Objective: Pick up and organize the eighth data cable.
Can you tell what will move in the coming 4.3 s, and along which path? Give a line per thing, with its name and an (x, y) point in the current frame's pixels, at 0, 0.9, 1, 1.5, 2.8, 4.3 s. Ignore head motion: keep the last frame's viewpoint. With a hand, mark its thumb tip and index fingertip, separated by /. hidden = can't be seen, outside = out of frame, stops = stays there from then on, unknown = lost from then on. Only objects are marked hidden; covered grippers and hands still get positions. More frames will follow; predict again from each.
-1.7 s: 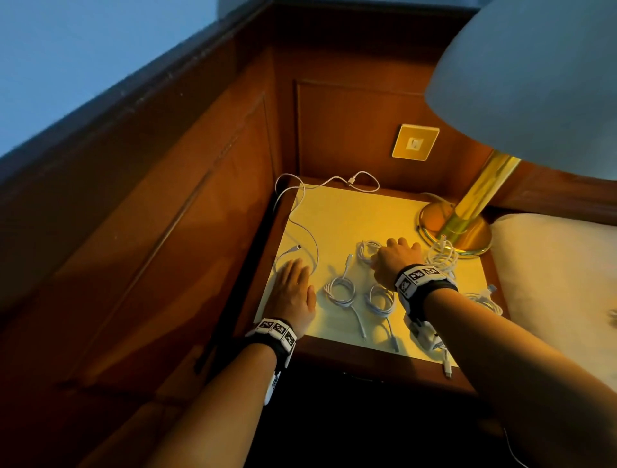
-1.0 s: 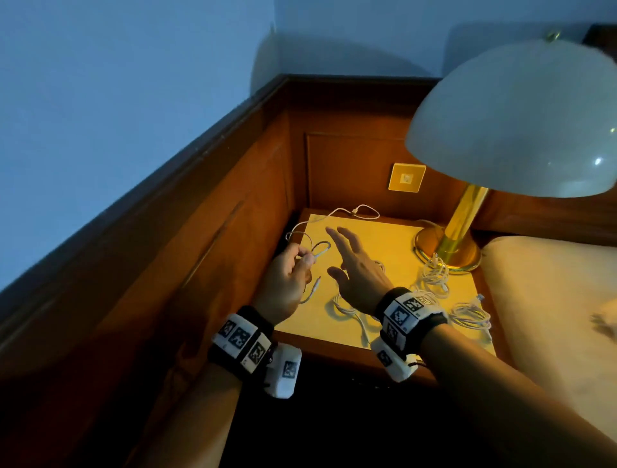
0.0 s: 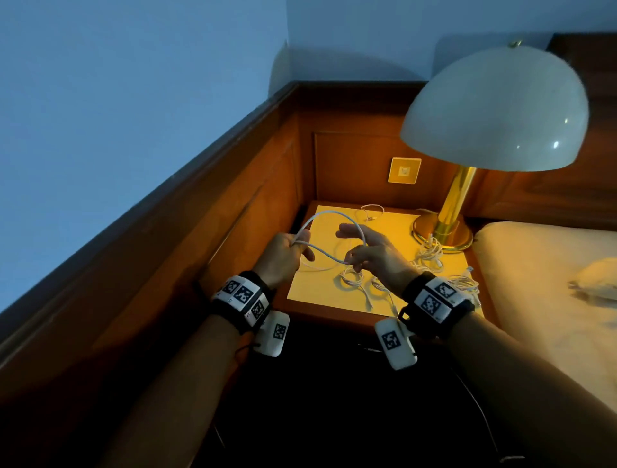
white data cable: (333, 236) (314, 238) (314, 239) (319, 212) (380, 288) (372, 267)
left hand: (309, 231)/(310, 263) (284, 242)/(287, 244) (284, 240)/(287, 244) (281, 207)/(283, 211) (397, 272)/(414, 298) (391, 261)/(401, 268)
right hand: (348, 257)/(337, 234) (330, 234)/(338, 237) (333, 232)/(338, 234) (360, 165)/(363, 187) (402, 265)/(400, 278) (379, 304)/(380, 316)

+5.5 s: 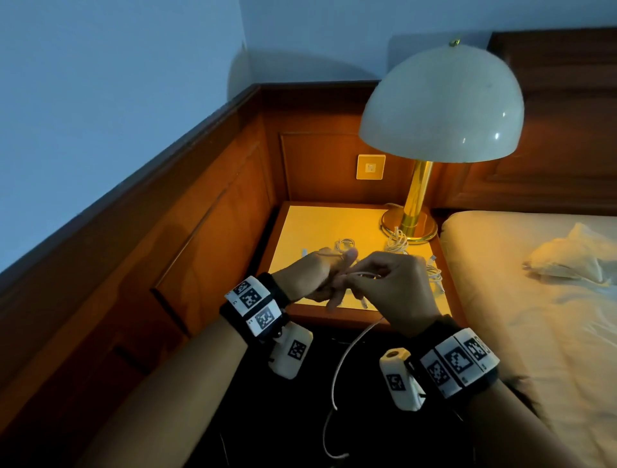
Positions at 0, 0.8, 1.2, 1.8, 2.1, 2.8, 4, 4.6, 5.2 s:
white data cable: (349, 276) (340, 263) (339, 269) (352, 281) (344, 280) (352, 274) (339, 260) (344, 280) (368, 276)
left hand: (354, 249)/(344, 288) (340, 276)/(345, 286) (345, 246)/(362, 262) (358, 265)/(351, 295) (353, 263)/(358, 279) (358, 257)/(348, 296) (342, 227)/(351, 247) (354, 211)/(374, 283) (359, 243)/(369, 246)
right hand: (342, 277)/(346, 283) (340, 286)/(346, 295) (358, 253)/(348, 250) (345, 286)/(352, 294) (362, 266)/(364, 264) (355, 274)/(364, 279) (347, 296)/(333, 301) (337, 291)/(336, 285) (380, 254)/(382, 252)

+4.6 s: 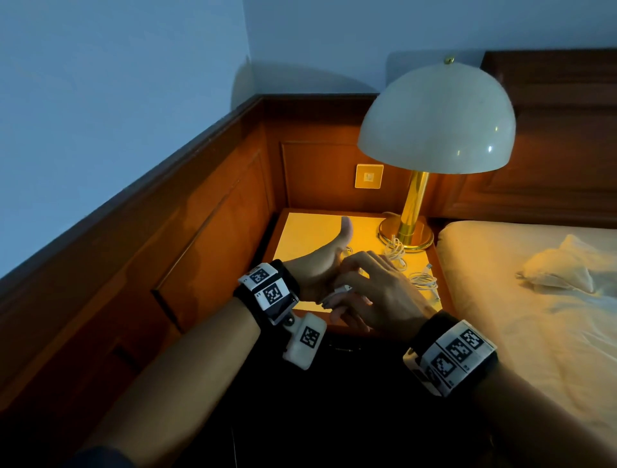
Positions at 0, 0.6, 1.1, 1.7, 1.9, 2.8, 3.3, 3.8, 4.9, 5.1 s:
white data cable: (341, 285) (365, 282) (352, 286) (342, 276) (346, 276) (347, 283) (360, 268) (353, 271) (360, 253) (360, 256)
left hand: (351, 218)/(370, 288) (356, 249)/(366, 252) (352, 254)/(356, 239) (342, 240)/(351, 224) (345, 239)/(353, 226) (356, 236)/(366, 232) (336, 260)/(340, 268) (353, 259)/(339, 259) (347, 240)/(369, 241) (346, 250)/(364, 251)
right hand: (335, 295)/(333, 289) (376, 260)/(378, 258) (372, 242)/(374, 242) (370, 281)/(343, 268) (343, 294)/(345, 276) (361, 256)/(356, 259) (370, 250)/(374, 251) (362, 249)/(357, 249) (378, 227)/(381, 224) (371, 234)/(374, 234)

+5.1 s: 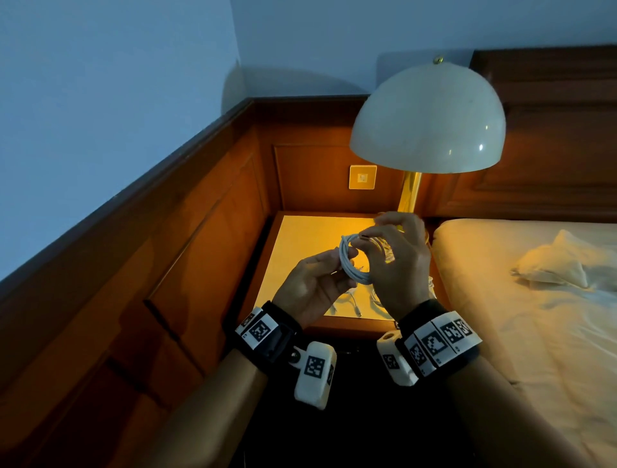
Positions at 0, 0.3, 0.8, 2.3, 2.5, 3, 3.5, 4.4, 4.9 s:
white data cable: (354, 259) (359, 265) (354, 269) (352, 248) (375, 240) (383, 255) (336, 290) (294, 265) (291, 264)
left hand: (339, 253)/(357, 254) (345, 258)/(355, 268) (346, 271)/(354, 275) (339, 244)/(346, 248) (363, 240)/(363, 249) (369, 265)/(373, 267) (318, 293)/(323, 293) (278, 296)/(274, 287) (279, 295)/(273, 283)
right hand: (364, 237)/(367, 236) (366, 235)/(368, 238) (368, 238)/(370, 243) (366, 240)/(365, 234) (389, 220)/(388, 223) (392, 229)/(390, 237) (341, 269)/(341, 272) (301, 256)/(302, 256) (296, 269)/(297, 261)

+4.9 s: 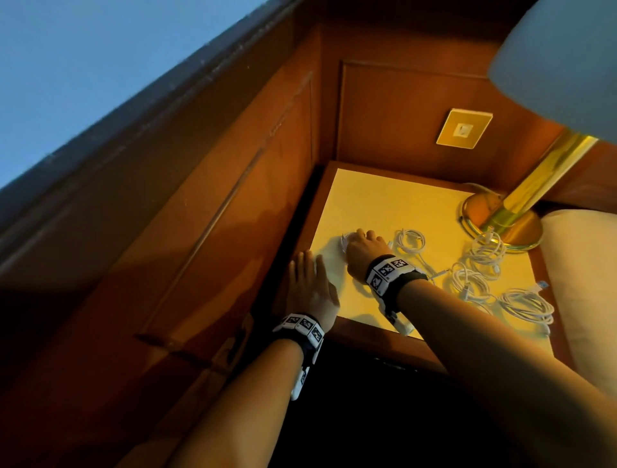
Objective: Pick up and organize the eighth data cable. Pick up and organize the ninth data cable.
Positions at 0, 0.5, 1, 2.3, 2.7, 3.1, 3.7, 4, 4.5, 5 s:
white data cable: (485, 252) (485, 252) (489, 242) (493, 346) (508, 359) (505, 346) (416, 389) (440, 456) (491, 426) (469, 394)
left hand: (328, 287)/(319, 265) (340, 287)/(329, 259) (347, 286)/(333, 263) (482, 330)/(480, 312) (500, 333)/(508, 317) (491, 336)/(480, 331) (353, 272)/(356, 281) (483, 325)/(464, 318) (508, 352)/(479, 377) (535, 360)/(561, 463)
right hand: (353, 255)/(354, 241) (428, 243)/(441, 239) (499, 245)/(508, 253) (558, 374)/(533, 314) (511, 373)/(535, 337) (514, 389)/(546, 365) (544, 364)/(545, 392) (477, 430)/(462, 383) (484, 404)/(469, 415) (488, 371)/(485, 386)

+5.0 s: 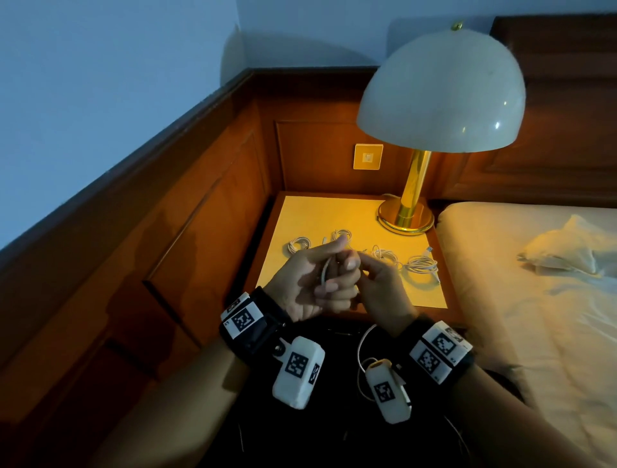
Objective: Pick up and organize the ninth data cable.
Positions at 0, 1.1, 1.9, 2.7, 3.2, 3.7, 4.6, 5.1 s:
white data cable: (333, 273) (358, 272) (372, 283) (356, 265) (352, 261) (350, 256) (354, 240) (353, 265)
left hand: (347, 239)/(351, 271) (364, 245)/(391, 290) (366, 255)/(362, 306) (358, 253)/(361, 271) (360, 231)/(388, 251) (356, 249)/(355, 268) (369, 227)/(379, 239) (365, 243)/(380, 275)
right hand: (347, 266)/(335, 263) (373, 254)/(375, 260) (352, 277)/(365, 278) (352, 274)/(357, 286) (361, 262)/(349, 272) (349, 276)/(347, 291) (351, 281)/(348, 293) (371, 241)/(368, 250)

